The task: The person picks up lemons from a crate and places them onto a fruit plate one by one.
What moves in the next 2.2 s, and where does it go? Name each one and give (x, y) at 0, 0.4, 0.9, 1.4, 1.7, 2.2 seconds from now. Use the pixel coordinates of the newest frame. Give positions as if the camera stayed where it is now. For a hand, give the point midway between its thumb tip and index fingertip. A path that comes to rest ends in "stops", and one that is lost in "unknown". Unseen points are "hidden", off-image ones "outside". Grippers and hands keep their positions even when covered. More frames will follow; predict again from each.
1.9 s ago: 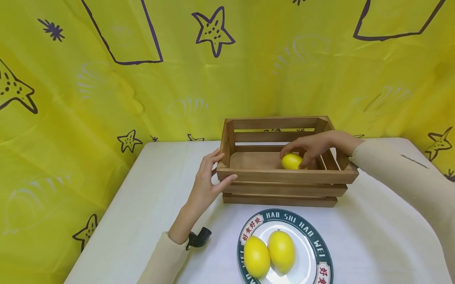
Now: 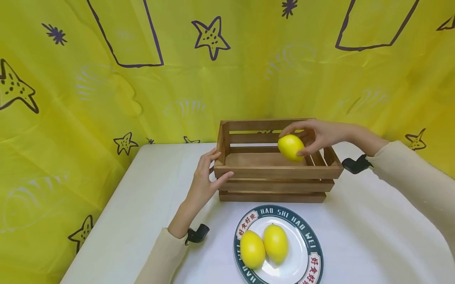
yellow lemon: (291, 148) (296, 149) (302, 166) (306, 195) (306, 217) hidden
right hand: (294, 147) (300, 148) (306, 168) (309, 201) (307, 221) unknown

